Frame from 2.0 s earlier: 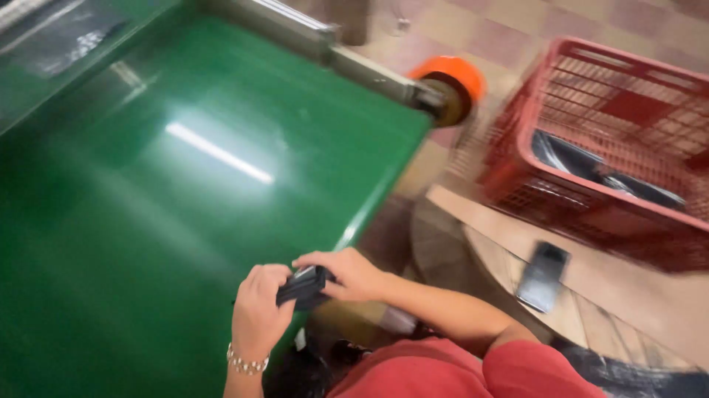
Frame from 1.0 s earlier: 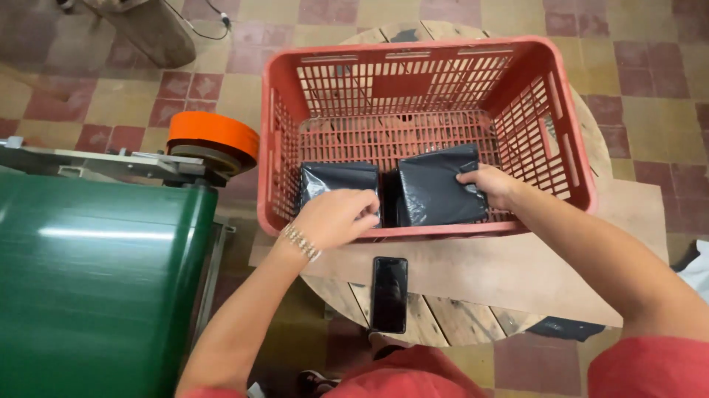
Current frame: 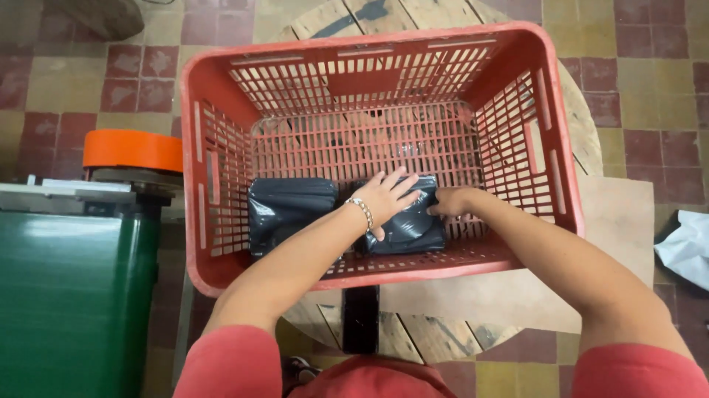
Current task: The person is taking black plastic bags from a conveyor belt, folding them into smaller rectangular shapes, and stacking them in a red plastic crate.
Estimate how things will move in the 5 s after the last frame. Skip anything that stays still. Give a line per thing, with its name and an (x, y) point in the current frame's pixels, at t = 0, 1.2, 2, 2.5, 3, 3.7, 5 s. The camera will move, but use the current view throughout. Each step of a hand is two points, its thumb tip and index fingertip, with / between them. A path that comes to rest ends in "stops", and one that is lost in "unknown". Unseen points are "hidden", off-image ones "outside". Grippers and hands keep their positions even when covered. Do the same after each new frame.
left hand: (377, 239)/(418, 193) outside outside outside outside outside outside
right hand: (426, 215)/(438, 217) outside outside outside outside outside outside

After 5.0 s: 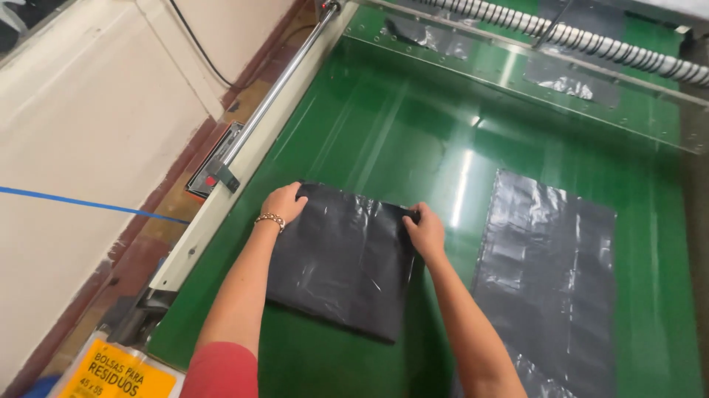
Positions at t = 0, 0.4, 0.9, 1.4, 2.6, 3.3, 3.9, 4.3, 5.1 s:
black plastic bag: (343, 260) (344, 262) (321, 291) (320, 305) (336, 320) (326, 316) stops
black plastic bag: (548, 287) (548, 287) (548, 287) (548, 287) (548, 287) (521, 293) (495, 286) (503, 282) (506, 281)
left hand: (307, 199)/(300, 189) (327, 225)/(332, 234) (264, 224)/(292, 237) (308, 269)/(304, 247) (313, 288)/(314, 319) (426, 352)/(436, 336) (487, 389)/(492, 381) outside outside
right hand: (402, 218)/(411, 211) (386, 227)/(400, 216) (373, 325)/(364, 316) (330, 334)/(341, 316) (317, 357)/(319, 367) outside outside outside outside

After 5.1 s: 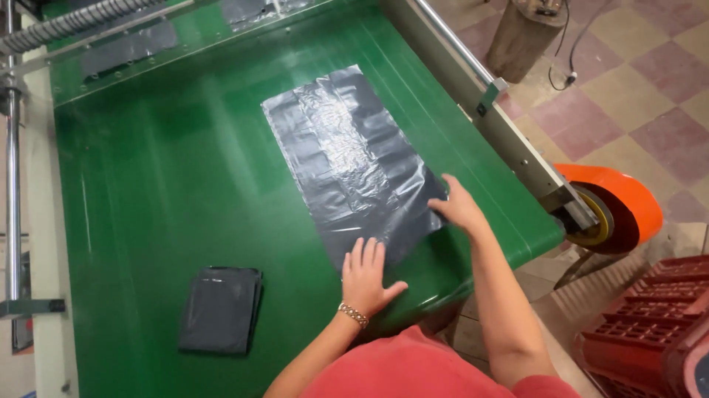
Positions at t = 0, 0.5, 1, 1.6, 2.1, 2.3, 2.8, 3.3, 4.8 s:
black plastic bag: (352, 168) (347, 198) (349, 214) (338, 208) (344, 227) (353, 234) (351, 230) (373, 229) (260, 299)
left hand: (404, 285)/(382, 246) (338, 313)/(338, 310) (282, 199)/(279, 197) (307, 196)/(294, 192) (276, 231)/(302, 224) (280, 249)/(299, 243) (339, 285)/(331, 280) (354, 216)/(361, 237) (187, 317)/(170, 317)
right hand: (427, 204)/(443, 178) (470, 248)/(443, 227) (378, 165)/(383, 160) (360, 165)/(378, 151) (398, 203)/(390, 196) (418, 219)/(406, 215) (405, 247)/(380, 226) (397, 276)/(378, 269) (294, 290)/(295, 278)

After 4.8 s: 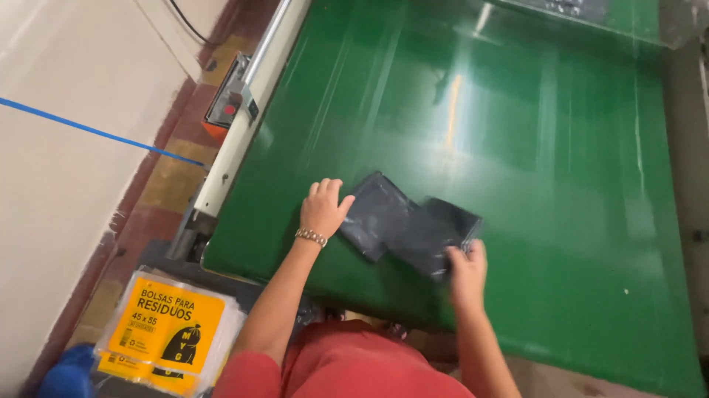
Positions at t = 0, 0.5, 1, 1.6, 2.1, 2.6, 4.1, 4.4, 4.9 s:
black plastic bag: (372, 213) (362, 216) (372, 210) (384, 209) (462, 332) outside outside hidden hidden
black plastic bag: (434, 237) (400, 212) (393, 213) (388, 215) (460, 333) outside outside hidden hidden
black plastic bag: hidden hidden hidden hidden hidden hidden (376, 177) (376, 177) (359, 162)
left hand: (350, 200)/(339, 190) (362, 190)/(355, 189) (352, 201)/(343, 199) (377, 198)/(363, 182) (455, 323)/(465, 311) (439, 361)/(443, 355) outside (461, 381)/(460, 355) (384, 296)/(376, 261)
right hand: (447, 249)/(455, 241) (414, 228)/(423, 218) (393, 227)/(400, 222) (357, 245)/(378, 215) (476, 347)/(480, 324) outside outside outside (420, 261)/(414, 250)

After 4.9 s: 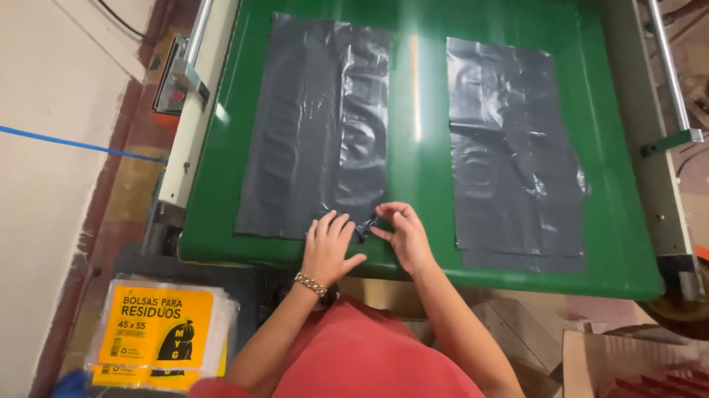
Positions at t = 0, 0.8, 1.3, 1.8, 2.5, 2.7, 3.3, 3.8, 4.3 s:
black plastic bag: (318, 127) (312, 124) (318, 117) (322, 143) (327, 130) (325, 124) (324, 125) (319, 145) (316, 136)
left hand: (365, 257)/(352, 225) (364, 240)/(354, 222) (290, 227)/(289, 209) (267, 219)/(267, 215) (279, 81)/(273, 74) (284, 77)/(271, 64) (255, 88)/(290, 102) (259, 130)/(255, 125) (311, 146)/(301, 116)
right hand: (394, 216)/(387, 207) (379, 236)/(378, 204) (373, 223)/(364, 195) (393, 243)/(391, 224) (382, 89)/(391, 86) (371, 89)/(384, 74) (367, 120)/(365, 104) (372, 174)/(364, 164) (313, 162)/(326, 125)

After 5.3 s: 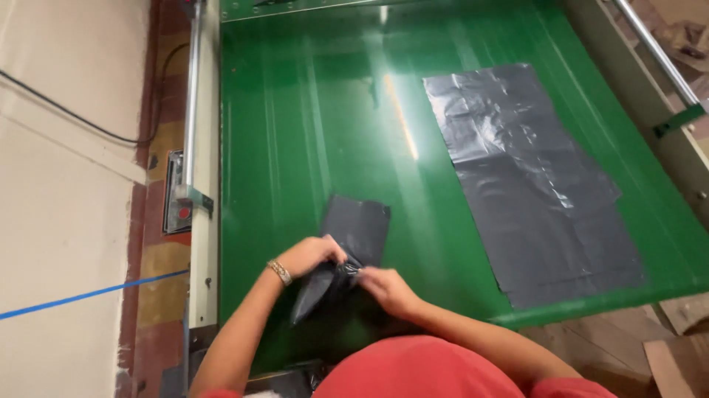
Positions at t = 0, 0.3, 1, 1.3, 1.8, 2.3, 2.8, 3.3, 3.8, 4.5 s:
black plastic bag: (349, 249) (347, 232) (335, 247) stops
black plastic bag: (528, 182) (528, 182) (508, 186) (508, 183) (511, 188) (531, 190) (522, 187) (512, 179) (513, 182) (527, 189)
left hand: (335, 246)/(342, 256) (322, 236)/(314, 242) (595, 281)/(597, 272) (581, 266)/(582, 267) (541, 206)/(544, 202) (565, 174)/(571, 174) (607, 204)/(609, 201) (595, 304)/(598, 281) (571, 305)/(580, 270) (494, 196)/(493, 190)
right hand: (361, 279)/(350, 271) (370, 243)/(366, 240) (593, 194)/(604, 186) (596, 179)/(600, 183) (604, 208)/(600, 198) (633, 234)/(629, 224) (588, 270)/(584, 276) (623, 260)/(643, 272) (621, 247)/(639, 230) (678, 190)/(620, 181)

